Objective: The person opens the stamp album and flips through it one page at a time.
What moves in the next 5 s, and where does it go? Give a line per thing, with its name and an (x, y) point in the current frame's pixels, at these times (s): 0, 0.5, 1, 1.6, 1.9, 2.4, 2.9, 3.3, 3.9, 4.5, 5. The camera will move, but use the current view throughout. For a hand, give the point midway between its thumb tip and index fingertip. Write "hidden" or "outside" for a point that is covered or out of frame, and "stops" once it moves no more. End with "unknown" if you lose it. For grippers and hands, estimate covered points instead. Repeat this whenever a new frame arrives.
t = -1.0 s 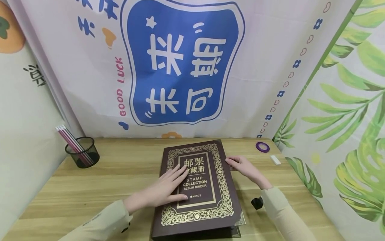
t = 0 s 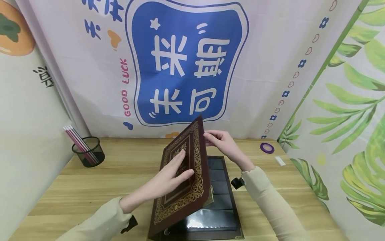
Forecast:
brown stamp album binder: (185, 181) (182, 185) (178, 191) (166, 190) (164, 190) (168, 191) (175, 192) stops
left hand: (183, 159) (189, 147) (166, 141) (122, 143) (111, 146) (97, 156) (95, 178) (105, 186) (147, 181) (168, 188) (169, 190)
right hand: (196, 133) (189, 132) (207, 151) (219, 180) (220, 181) (226, 179) unknown

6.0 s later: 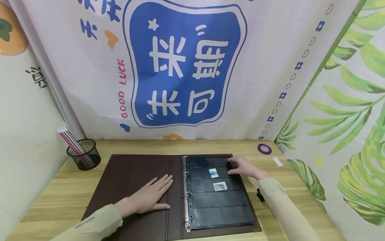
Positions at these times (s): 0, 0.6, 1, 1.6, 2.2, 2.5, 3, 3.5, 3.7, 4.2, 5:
black album page with two blue-and-white stamps: (217, 190) (217, 189) (218, 187) (217, 182) (212, 176) (209, 175) (207, 175) (200, 174) (198, 174) (191, 176) (157, 182)
right hand: (222, 166) (226, 163) (228, 161) (223, 145) (216, 135) (212, 132) (208, 134) (203, 142) (200, 145) (190, 147) (200, 153)

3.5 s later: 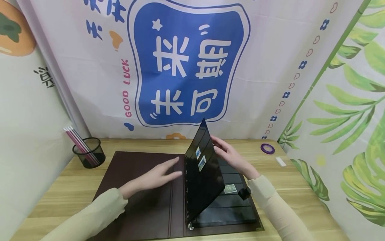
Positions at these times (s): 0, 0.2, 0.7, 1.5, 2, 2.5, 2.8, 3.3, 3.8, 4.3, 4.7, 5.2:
black album page with two blue-and-white stamps: (203, 172) (201, 172) (194, 174) (161, 180) (155, 188) (155, 190) stops
black album page with blue and green stamps: (226, 201) (226, 201) (226, 201) (226, 201) (226, 201) (226, 201) (226, 201) (221, 189) (220, 188) (220, 189) (221, 188) (221, 185)
left hand: (175, 165) (184, 151) (192, 137) (142, 149) (131, 166) (135, 172) (140, 177) (148, 181) (148, 182) unknown
right hand: (206, 141) (203, 144) (193, 146) (203, 152) (215, 158) (222, 163) (222, 164) (222, 165) (222, 164) (227, 157) (229, 159) (228, 148)

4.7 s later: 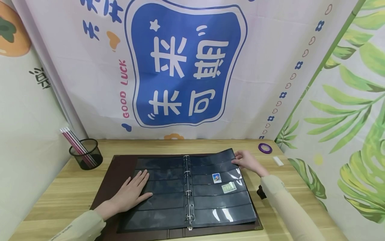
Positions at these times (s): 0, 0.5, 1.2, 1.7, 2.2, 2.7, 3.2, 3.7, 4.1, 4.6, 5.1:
black album page with blue and green stamps: (220, 187) (221, 182) (215, 174) (207, 171) (206, 170) (199, 171) (196, 173) (186, 175) (163, 178) (153, 185) (153, 190)
right hand: (227, 159) (226, 148) (216, 135) (210, 131) (207, 130) (194, 124) (184, 127) (177, 137) (189, 151) (211, 161) (220, 166)

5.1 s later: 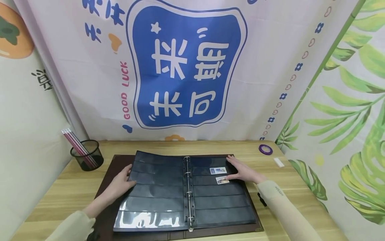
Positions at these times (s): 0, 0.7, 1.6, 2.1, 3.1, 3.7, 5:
black album page with blue and green stamps: (154, 191) (155, 193) (151, 198) stops
black album page with two wide white stamps: (220, 191) (220, 191) (220, 190) (220, 190) (221, 183) (216, 177) (202, 174)
left hand: (129, 172) (139, 181) unknown
right hand: (221, 167) (221, 167) (221, 168) (223, 163) (225, 150) (217, 136) (201, 150)

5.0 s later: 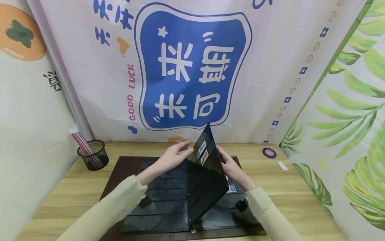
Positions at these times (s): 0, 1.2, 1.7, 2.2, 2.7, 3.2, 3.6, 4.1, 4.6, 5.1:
black album page with two wide white stamps: (206, 175) (174, 174) (159, 188) (158, 194) stops
black album page with cream and blue stamps: (227, 208) (227, 208) (227, 208) (227, 208) (227, 208) (227, 208) (230, 189) (231, 190) (230, 189) (232, 185)
left hand: (185, 146) (165, 137) (137, 159) (137, 172) (146, 180) (149, 185) unknown
right hand: (205, 151) (208, 156) (220, 160) (223, 165) (224, 169) (224, 169) (224, 170) (226, 166) (233, 165) (230, 153)

